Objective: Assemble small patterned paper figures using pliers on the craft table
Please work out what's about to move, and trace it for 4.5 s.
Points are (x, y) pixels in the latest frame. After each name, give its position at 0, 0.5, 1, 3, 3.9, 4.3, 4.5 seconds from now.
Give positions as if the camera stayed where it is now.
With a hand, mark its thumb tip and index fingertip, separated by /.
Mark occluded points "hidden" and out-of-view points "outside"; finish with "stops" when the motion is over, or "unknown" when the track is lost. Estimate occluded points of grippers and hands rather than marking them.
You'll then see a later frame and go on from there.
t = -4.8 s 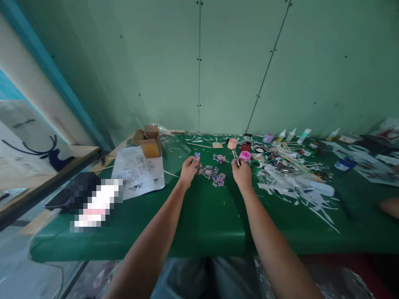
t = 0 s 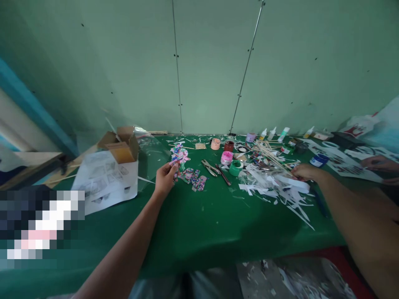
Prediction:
pink and blue patterned paper figure: (180, 154) (179, 154) (171, 152) (175, 155) (177, 156) stops
thin pale stick: hidden hidden (189, 148) (289, 154) hidden hidden hidden

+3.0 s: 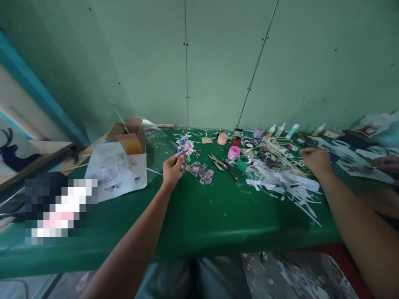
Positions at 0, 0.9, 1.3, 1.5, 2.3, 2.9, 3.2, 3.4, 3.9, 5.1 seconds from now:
pink and blue patterned paper figure: (185, 147) (189, 148) (189, 148) stops
left hand: (184, 155)/(186, 159) (184, 157)/(187, 165) (184, 157)/(186, 164) (184, 157)/(187, 164) (187, 158)/(191, 162) (187, 159)/(191, 164) (188, 161)/(191, 164) (189, 161)/(191, 163) (185, 158)/(186, 161) (191, 161)/(187, 165)
right hand: (300, 149)/(298, 154) (190, 157)/(190, 158) (190, 159)/(188, 161) (191, 158)/(189, 159) stops

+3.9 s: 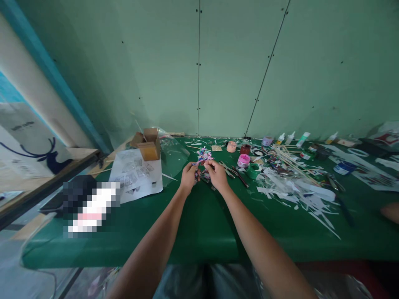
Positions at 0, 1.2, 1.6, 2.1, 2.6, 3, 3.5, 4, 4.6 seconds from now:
left hand: (199, 164)/(200, 167) (204, 167)/(201, 171) (203, 167)/(204, 166) (204, 167)/(202, 169) (204, 165)/(203, 162) (207, 168)/(206, 165) (205, 167)/(205, 168) (201, 166)/(201, 161) (205, 166)/(204, 163)
right hand: (206, 164)/(204, 166) (206, 164)/(204, 166) (209, 162)/(209, 162) (206, 165)/(213, 164) (208, 163)/(209, 161) (208, 164)/(207, 162) (206, 165)/(206, 165) (207, 165)/(207, 165) (209, 164)/(210, 165)

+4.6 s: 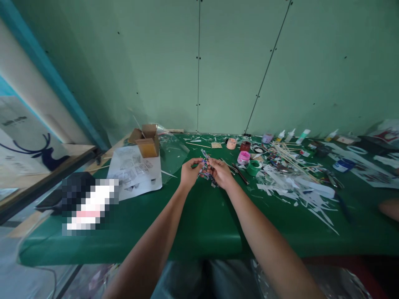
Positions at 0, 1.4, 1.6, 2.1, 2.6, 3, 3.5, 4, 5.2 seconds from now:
pink and blue patterned paper figure: (205, 160) (207, 158) (205, 155) (207, 157) (207, 158) (203, 158) (197, 155) (189, 155) (183, 157)
left hand: (205, 163)/(204, 160) (207, 165)/(204, 165) (205, 163)/(203, 162) (206, 164)/(204, 163) (205, 164)/(202, 164) (205, 165)/(203, 167) (203, 162)/(201, 166) (197, 158)/(195, 161) (186, 158)/(184, 158)
right hand: (209, 160)/(210, 162) (206, 164)/(208, 170) (206, 166)/(209, 171) (206, 162)/(205, 166) (206, 162)/(205, 164) (207, 162)/(205, 164) (208, 161)/(207, 166) (203, 166)/(207, 172) (215, 160)/(219, 164)

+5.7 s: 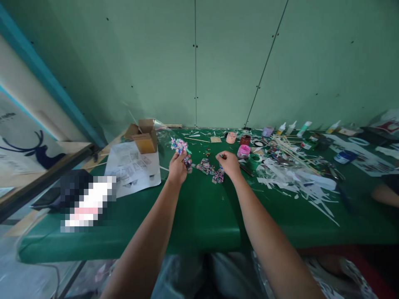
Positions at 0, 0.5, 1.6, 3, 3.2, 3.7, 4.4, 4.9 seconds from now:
metal pliers: (231, 161) (231, 161) (231, 161) (231, 161) (231, 161) (224, 158) (206, 154) (205, 156)
pink and blue patterned paper figure: (180, 148) (174, 147) (170, 146) (189, 158) hidden hidden hidden hidden
dark patterned paper cutout: (204, 166) (204, 166) (195, 167) (206, 151) (202, 154) (198, 151) (187, 153) (186, 156)
left hand: (187, 152)/(182, 153) (181, 152)/(176, 154) (180, 152)/(176, 152) (195, 161)/(191, 151) (198, 153)/(200, 157) (204, 156)/(198, 160) (192, 151)/(185, 157) (193, 154)/(191, 158)
right hand: (217, 156)/(217, 157) (207, 168)/(203, 167) (194, 169)/(195, 168) (208, 151)/(212, 153) (202, 154)/(204, 156) (225, 162)/(229, 161) (203, 159)/(205, 164) (204, 160)/(205, 163)

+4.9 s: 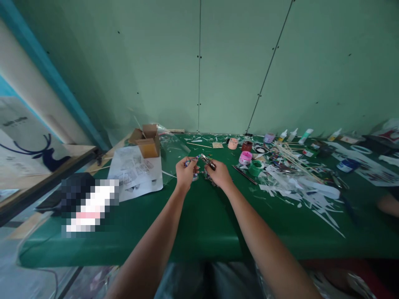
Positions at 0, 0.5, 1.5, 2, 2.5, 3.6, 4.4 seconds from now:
metal pliers: (208, 163) (207, 164) (212, 156) (213, 156) (215, 158) (208, 165) (210, 164)
dark patterned paper cutout: (190, 162) (190, 162) (198, 163) (193, 161) (206, 168) (195, 163) (197, 163)
left hand: (196, 160)/(194, 164) (195, 161)/(195, 164) (208, 167)/(206, 170) (203, 159)/(201, 165) (211, 167)/(209, 172) (199, 161)/(200, 166) (200, 160)/(202, 166)
right hand: (207, 166)/(207, 169) (205, 167)/(206, 170) (207, 161)/(209, 167) (208, 159)/(212, 167) (211, 162)/(215, 168) (205, 168)/(210, 176) (208, 168)/(210, 173)

